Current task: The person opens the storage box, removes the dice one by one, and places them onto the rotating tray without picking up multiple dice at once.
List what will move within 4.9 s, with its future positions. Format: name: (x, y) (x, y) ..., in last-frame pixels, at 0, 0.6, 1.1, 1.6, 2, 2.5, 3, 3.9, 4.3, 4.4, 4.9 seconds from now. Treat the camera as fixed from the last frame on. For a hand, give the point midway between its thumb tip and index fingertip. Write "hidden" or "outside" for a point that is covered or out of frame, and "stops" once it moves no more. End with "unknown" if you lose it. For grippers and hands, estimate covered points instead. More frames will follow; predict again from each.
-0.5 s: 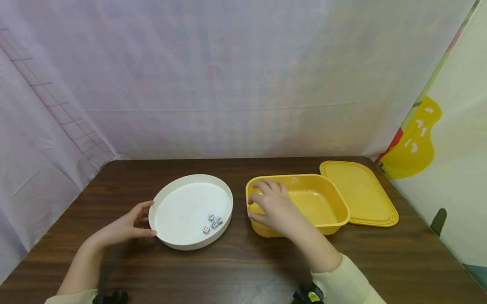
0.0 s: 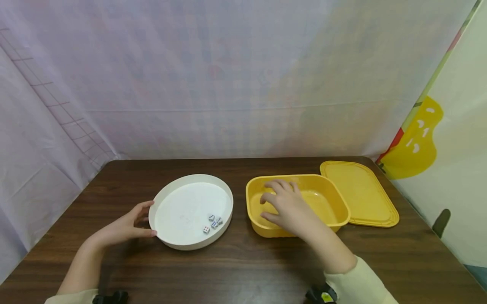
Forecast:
small white die: (292, 218) (292, 218) (292, 218) (292, 218) (292, 218) (291, 218) (291, 217) (290, 210) (287, 208) (286, 208) (276, 205)
right hand: (268, 208) (283, 209) (294, 208) (295, 210) (296, 213) (297, 216) (297, 216) (295, 209) (292, 208) (291, 207) (282, 204)

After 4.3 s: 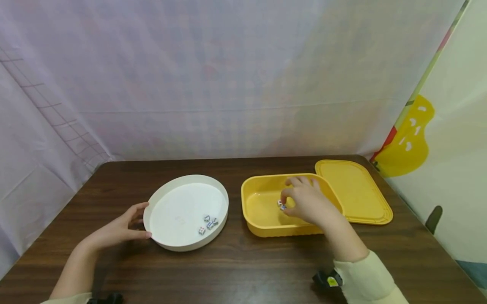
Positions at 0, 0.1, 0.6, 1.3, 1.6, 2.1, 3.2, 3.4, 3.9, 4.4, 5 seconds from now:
small white die: (282, 207) (281, 207) (271, 205) (251, 205) (242, 207) (231, 211) (210, 216) (205, 218) (198, 222) (196, 223) (196, 227)
right hand: (288, 207) (287, 206) (277, 203) (258, 205) (250, 207) (238, 211) (217, 215) (214, 217) (207, 221) stops

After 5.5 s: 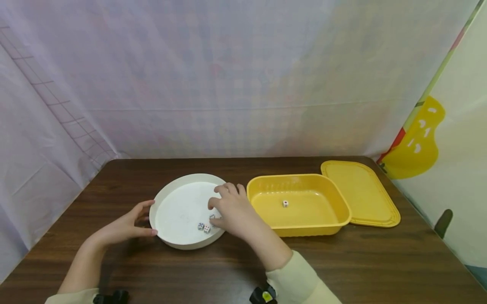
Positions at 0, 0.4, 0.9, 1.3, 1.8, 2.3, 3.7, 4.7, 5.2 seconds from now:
right hand: (219, 213) (223, 212) (235, 210) (243, 208) (257, 204) (270, 201) (287, 198) (291, 201) (291, 204)

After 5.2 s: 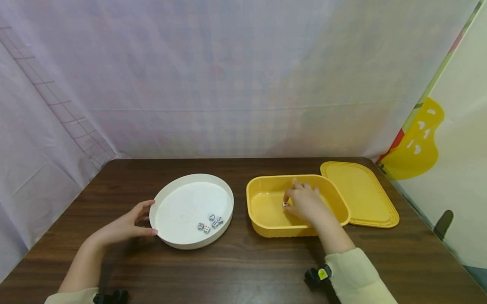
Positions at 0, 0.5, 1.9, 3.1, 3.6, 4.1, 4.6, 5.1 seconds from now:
small white die: (285, 204) (286, 205) (283, 202) (271, 199) (264, 200) (255, 200) (243, 201) (233, 205)
right hand: (291, 205) (291, 206) (288, 202) (276, 200) (270, 200) (261, 201) (249, 203) (240, 205)

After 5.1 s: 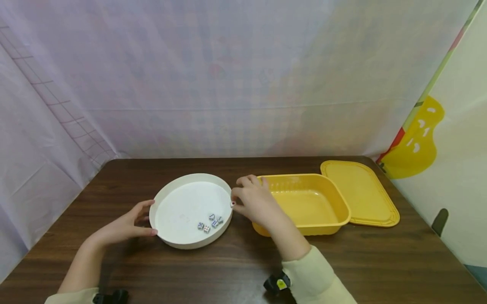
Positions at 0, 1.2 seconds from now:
small white die: (233, 204) (223, 211)
right hand: (240, 204) (230, 207)

